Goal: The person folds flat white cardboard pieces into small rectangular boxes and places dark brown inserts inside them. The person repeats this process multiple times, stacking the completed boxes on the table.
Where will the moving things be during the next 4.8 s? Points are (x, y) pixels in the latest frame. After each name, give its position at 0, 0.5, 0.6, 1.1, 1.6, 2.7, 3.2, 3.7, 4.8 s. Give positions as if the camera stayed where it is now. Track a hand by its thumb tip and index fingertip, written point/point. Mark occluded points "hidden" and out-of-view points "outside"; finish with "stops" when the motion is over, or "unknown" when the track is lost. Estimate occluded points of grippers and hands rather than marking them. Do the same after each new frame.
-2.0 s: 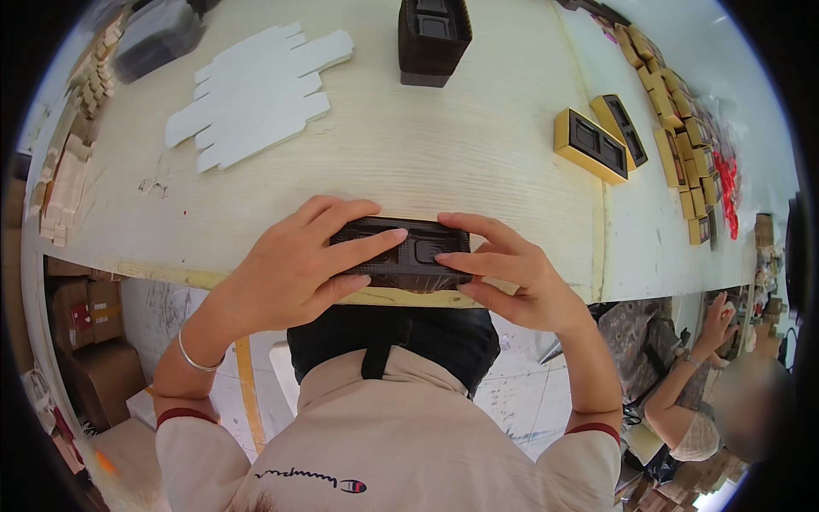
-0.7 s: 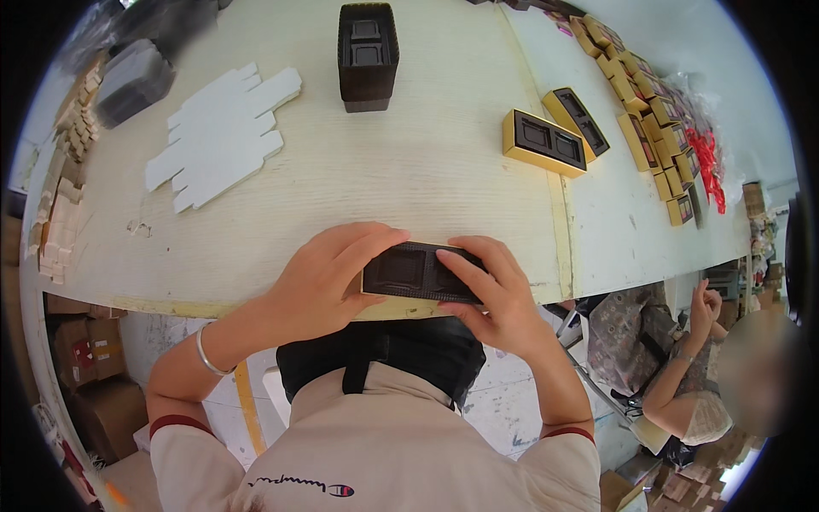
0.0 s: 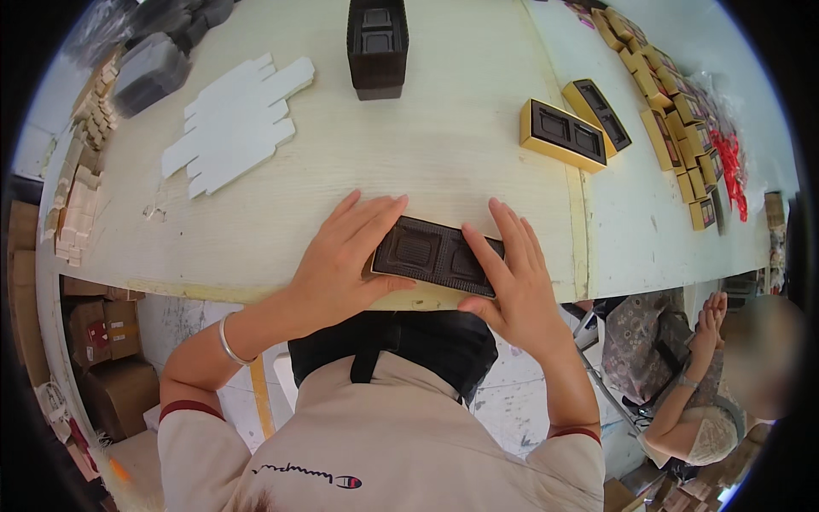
gold cardboard box: (436, 260) (542, 177) (571, 158) stops
dark brown plastic insert: (436, 255) (547, 168) (576, 152) stops
white and gold cardboard box blank: (237, 124) (237, 124) (237, 124) (237, 124) (238, 111) (380, 236) (391, 247) (400, 260) (384, 265)
left hand: (405, 285)/(404, 199) (399, 438)/(451, 296) outside unknown
right hand: (448, 307)/(462, 227) (552, 212)/(560, 166) (586, 189)/(601, 149) (290, 185)/(267, 138) (283, 142)/(277, 139) (428, 310)/(427, 292) (419, 320)/(414, 302) (388, 332)/(371, 293) (401, 287)/(401, 281)

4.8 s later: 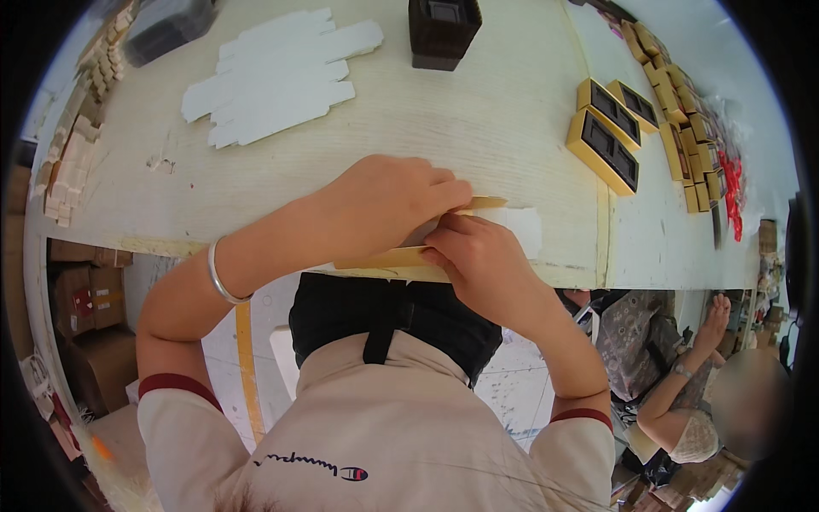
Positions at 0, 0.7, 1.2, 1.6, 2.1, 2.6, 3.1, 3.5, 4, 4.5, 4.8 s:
white and gold cardboard box blank: (422, 237) (465, 213) (463, 201) (458, 194) (453, 196) (446, 184) (446, 179) (447, 186) (455, 184) (456, 198) (440, 223)
left hand: (428, 218)/(439, 208) (423, 294)/(427, 250) (398, 269)/(423, 246) (436, 262)/(448, 246) (435, 257)/(434, 251) (446, 250)/(442, 223) (425, 227)/(434, 210) (409, 241)/(419, 231) (417, 240)/(415, 228) (390, 252)/(391, 233) (378, 244)/(402, 216)
right hand: (435, 262)/(436, 255) (461, 282)/(462, 248) (460, 275)/(475, 258) (458, 270)/(472, 260) (452, 272)/(460, 260) (456, 263)/(462, 255) (453, 245)/(454, 223) (448, 258)/(444, 237) (445, 255)/(444, 245) (453, 261)/(446, 243) (443, 280)/(446, 230)

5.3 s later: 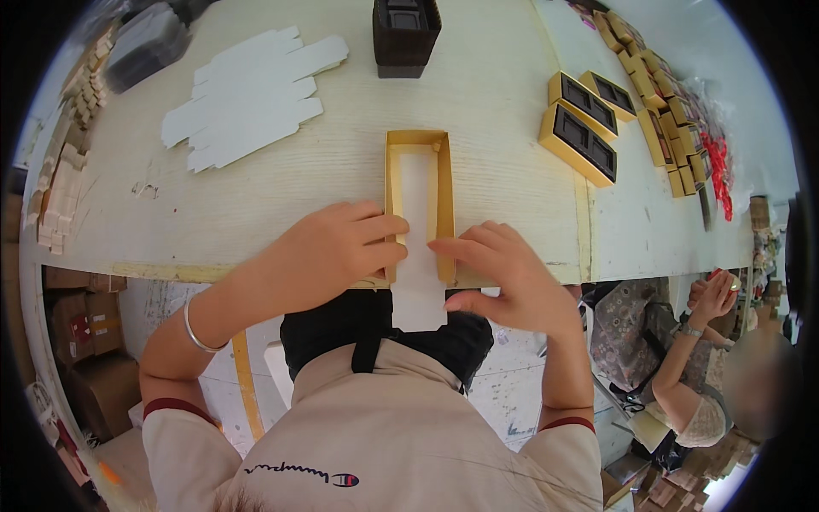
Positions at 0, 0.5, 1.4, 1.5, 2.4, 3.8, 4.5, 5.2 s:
white and gold cardboard box blank: (418, 209) (420, 191) (418, 184) (417, 187) (429, 190) (404, 212) (407, 209) (407, 234)
dark brown plastic insert: (406, 13) (406, 13) (406, 13) (406, 13) (406, 13) (399, 0) outside (408, 210)
left hand: (372, 271)/(396, 257) (415, 256)/(414, 247) (424, 251)/(417, 225) (414, 242)/(414, 217) (401, 254)/(400, 250) (376, 256)/(370, 184) (382, 256)/(376, 171) (364, 238)/(397, 168)
right hand: (450, 289)/(446, 255) (430, 258)/(444, 249) (436, 246)/(447, 219) (438, 244)/(449, 215) (446, 262)/(439, 252) (427, 50)/(423, 35) outside (448, 254)/(451, 203)

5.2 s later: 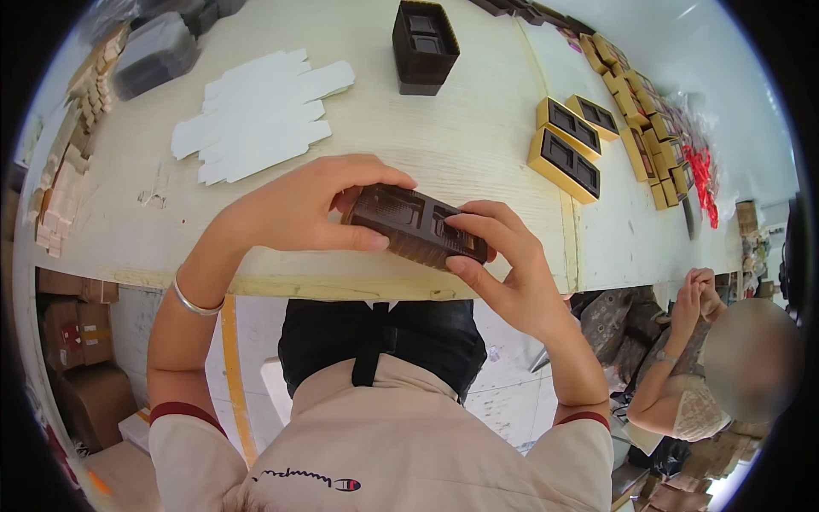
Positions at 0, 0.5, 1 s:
dark brown plastic insert: (417, 225) (411, 241) (408, 236)
left hand: (373, 252)/(403, 188) (364, 276)/(382, 214) (371, 277)/(399, 223)
right hand: (449, 267)/(452, 221) (440, 251)/(435, 234) (448, 259)/(441, 235)

